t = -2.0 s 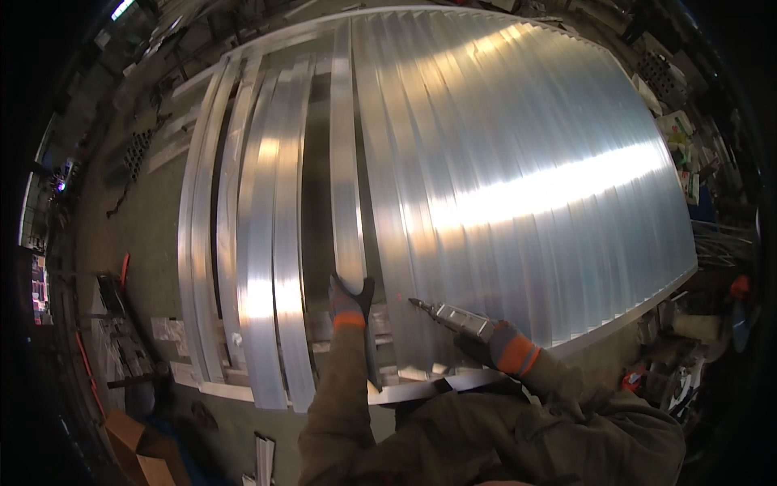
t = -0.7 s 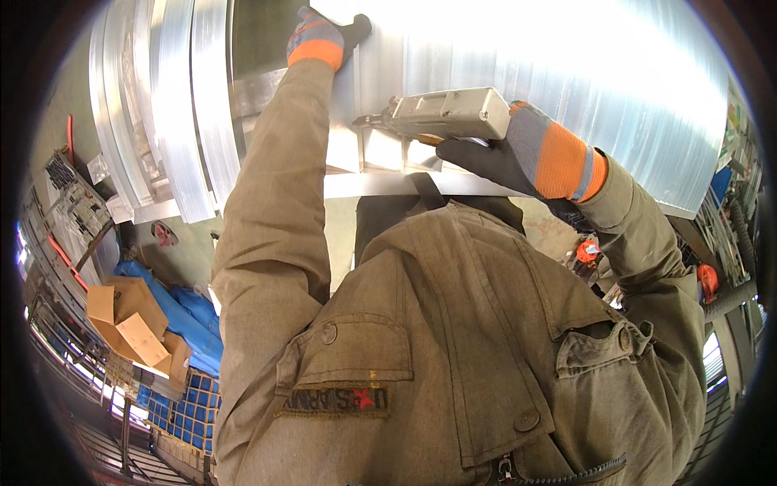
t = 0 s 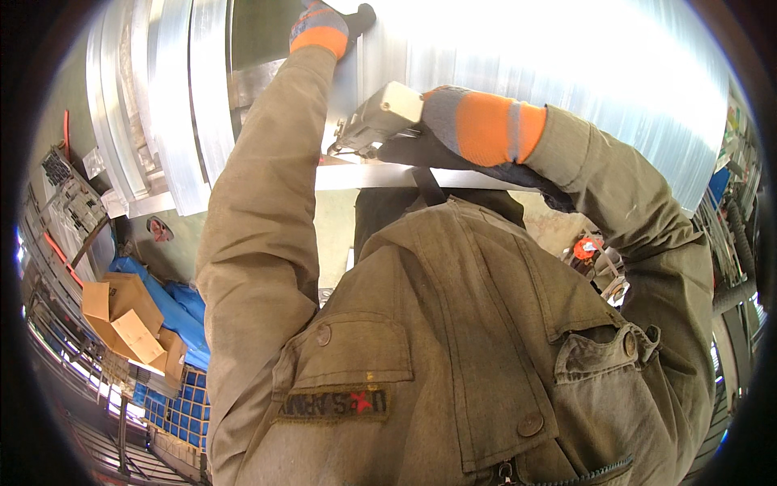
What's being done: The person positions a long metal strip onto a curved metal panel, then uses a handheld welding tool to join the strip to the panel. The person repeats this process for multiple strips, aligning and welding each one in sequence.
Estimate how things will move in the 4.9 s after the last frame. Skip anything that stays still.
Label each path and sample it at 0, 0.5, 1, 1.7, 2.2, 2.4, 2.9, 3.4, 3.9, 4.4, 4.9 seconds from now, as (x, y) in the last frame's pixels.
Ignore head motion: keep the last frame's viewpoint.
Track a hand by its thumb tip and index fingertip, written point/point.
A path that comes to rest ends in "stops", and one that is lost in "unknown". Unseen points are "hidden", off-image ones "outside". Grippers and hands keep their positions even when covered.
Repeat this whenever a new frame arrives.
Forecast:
handheld laser welding gun: (380, 119) (371, 120) (373, 121) (371, 120) (378, 118) (381, 117) (391, 116) (400, 114) (410, 114) (418, 115) (462, 103)
long aluminum strip: (347, 75) (358, 75) (358, 74) (354, 76) (355, 76) (355, 76) (356, 76) (355, 78) (355, 78) outside outside
long aluminum strip: (210, 75) (210, 75) (210, 75) (210, 75) (210, 75) (210, 75) (210, 75) (210, 75) (210, 75) (210, 75) (203, 1)
left hand: (374, 11)/(308, 2) (380, 4)/outside (380, 5)/outside (372, 6)/(310, 2) (372, 5)/(311, 2) (374, 5)/outside (374, 7)/(315, 2) (374, 7)/(316, 2) (377, 4)/outside (383, 9)/outside (243, 85)/(205, 94)
right hand: (394, 154)/(393, 142) (416, 130)/(411, 130) (398, 150)/(411, 145) (385, 148)/(396, 138) (393, 150)/(406, 144) (397, 148)/(410, 143) (399, 151)/(422, 146) (409, 148)/(424, 141) (413, 151)/(436, 145) (434, 146)/(444, 139) (458, 141)/(464, 118)

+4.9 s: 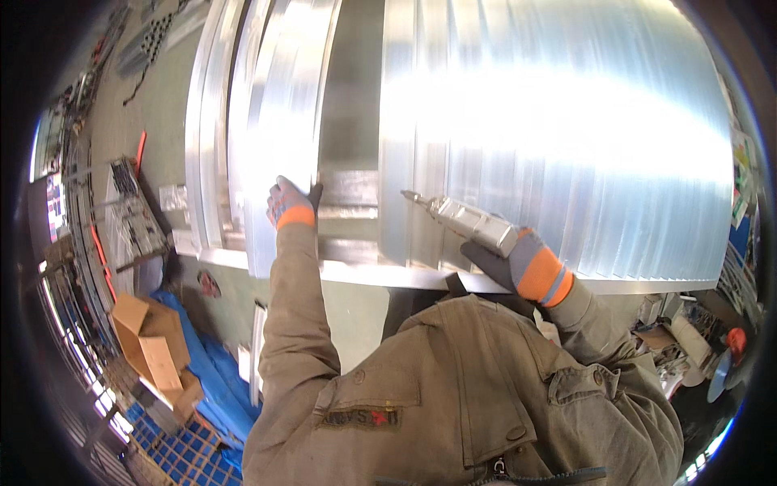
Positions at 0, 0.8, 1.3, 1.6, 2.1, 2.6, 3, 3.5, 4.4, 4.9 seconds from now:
handheld laser welding gun: (471, 224) (440, 241) (447, 241) (449, 241) (451, 240) (426, 216) (414, 204) (388, 216) (365, 224) (364, 225)
long aluminum strip: (301, 122) (306, 73) (330, 58) (331, 59) (337, 124) (348, 133) (349, 141) (348, 190) (344, 196) (344, 197)
left hand: (318, 188)/(287, 186) (344, 168)/(328, 172) (369, 151)/(333, 145) (369, 146)/(329, 141) (374, 142)/(329, 129) (385, 153)/(347, 137) (387, 153)/(344, 135) (387, 153)/(346, 135) stops
right hand: (466, 251)/(474, 234) (424, 268)/(438, 251) (433, 269)/(445, 255) (436, 273)/(446, 257) (447, 274)/(449, 258) (421, 244)/(426, 226) (415, 232)/(417, 214) (389, 244)/(385, 226) (375, 241)/(380, 238) (366, 246)/(370, 236)

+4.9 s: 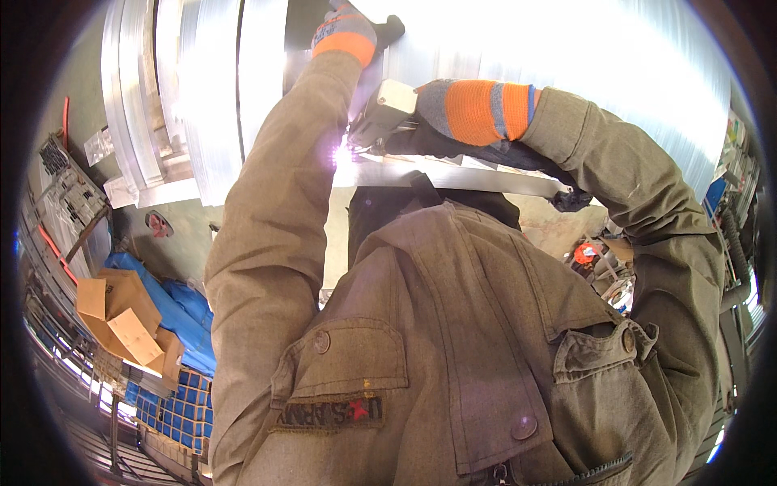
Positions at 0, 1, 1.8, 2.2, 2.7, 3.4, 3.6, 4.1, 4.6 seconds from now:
handheld laser welding gun: (382, 114) (396, 113) (410, 113) (418, 114) (433, 114) (465, 103) (466, 102) (461, 99) (457, 96)
long aluminum strip: (370, 73) (370, 77) (368, 79) (368, 78) (367, 81) outside stops
long aluminum strip: (262, 61) (262, 61) (262, 61) (262, 61) (262, 61) outside outside hidden hidden
left hand: (395, 23)/(333, 10) (388, 19)/(330, 6) (393, 25)/(333, 11) (392, 24)/(332, 10) (390, 21)/outside (247, 51)/(237, 46) (264, 41)/(242, 44) (310, 44)/(271, 44) (321, 21)/(281, 18)
right hand: (393, 144)/(387, 130) (400, 146)/(394, 133) (418, 149)/(429, 138) (423, 144)/(419, 136) (450, 152)/(456, 142) (459, 142)/(463, 114) (461, 143)/(470, 121) (460, 143)/(465, 124) (469, 139)/(467, 122)

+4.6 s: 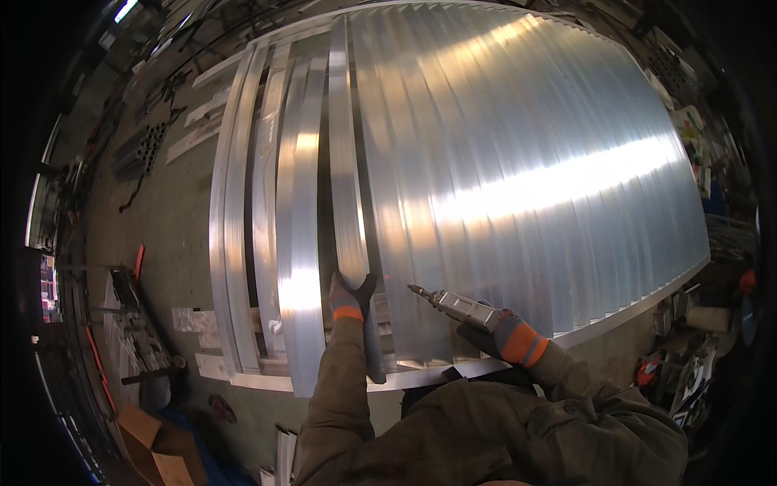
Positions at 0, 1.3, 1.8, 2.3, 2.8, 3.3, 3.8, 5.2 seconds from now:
handheld laser welding gun: (467, 310) (466, 307) (465, 297) (455, 300) (453, 296) (453, 294) (434, 303) (383, 330)
long aluminum strip: (346, 188) (353, 189) (355, 238) (360, 252) (359, 254) (363, 257) (373, 301) (373, 303)
left hand: (372, 276)/(345, 271) (379, 272)/(352, 267) (377, 271)/(333, 258) (374, 268)/(337, 256) (352, 269)/(338, 259) (354, 271)/(339, 257) (368, 268)/(343, 259) (384, 265)/(343, 257)
right hand: (482, 337)/(479, 325) (478, 332)/(476, 316) (468, 326)/(466, 312) (456, 323)/(454, 309) (453, 315)/(452, 306) (452, 315)/(451, 306) (438, 325)/(428, 311) (387, 347)/(398, 344)

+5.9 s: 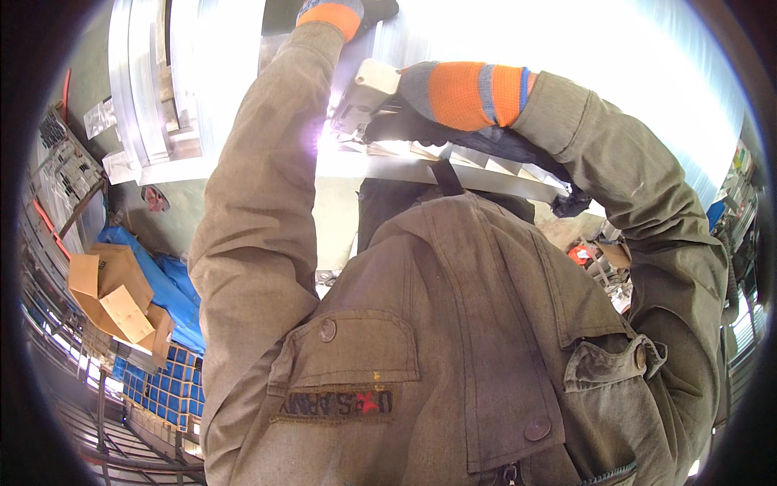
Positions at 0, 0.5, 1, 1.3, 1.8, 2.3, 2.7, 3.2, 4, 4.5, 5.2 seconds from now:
handheld laser welding gun: (364, 97) (372, 96) (381, 97) (386, 97) (396, 98) (411, 111) (452, 104) (467, 91) (447, 88) (436, 88) (443, 76)
long aluminum strip: (231, 58) (231, 58) (231, 58) (231, 58) (231, 58) (231, 58) outside hidden hidden outside outside
left hand: outside (379, 4)/outside outside (378, 1)/outside (382, 3)/outside (351, 11)/outside (263, 42)/(218, 52) (291, 34)/(243, 34) (306, 15)/(255, 14) (310, 14)/(257, 13) (322, 10)/(261, 2)
right hand: (373, 131)/(387, 126) (379, 134)/(391, 125) (391, 136)/(407, 129) (396, 138)/(410, 131) (404, 140)/(413, 130) (421, 142)/(436, 138) (459, 142)/(449, 114) (476, 129)/(454, 91) (465, 126)/(455, 105) (468, 129)/(465, 123) (446, 107)/(432, 92)

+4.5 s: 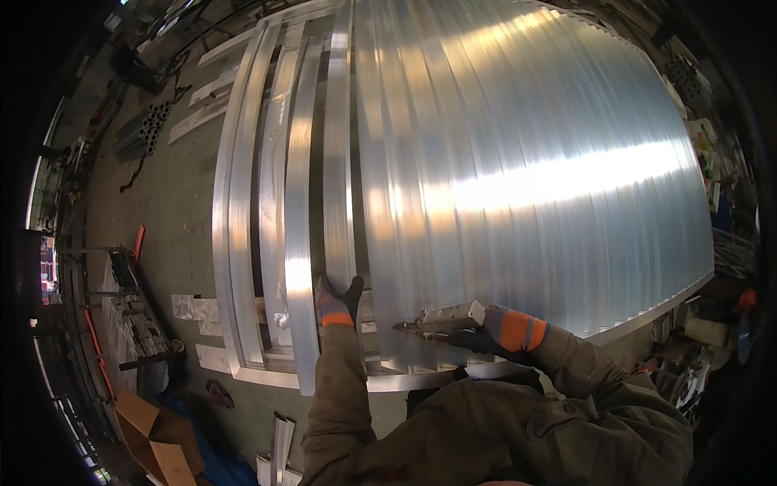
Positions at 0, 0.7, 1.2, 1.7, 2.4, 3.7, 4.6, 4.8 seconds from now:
handheld laser welding gun: (448, 318) (439, 318) (432, 320) (390, 318) (365, 335) (367, 333) (373, 333) (374, 333)
long aluminum strip: (338, 188) (345, 258) (351, 264) (359, 300) stops
left hand: (359, 280)/(323, 275) (366, 275)/(323, 264) (371, 275)/(330, 263) (362, 274)/(332, 262) (351, 275)/(330, 257) (336, 270)/(328, 252) stops
right hand: (475, 338)/(474, 335) (443, 336)/(437, 328) (436, 342)/(433, 328) (394, 343)/(393, 334) (378, 351)/(379, 348) (372, 357)/(381, 349) (379, 359)/(390, 352) (381, 360)/(393, 352)

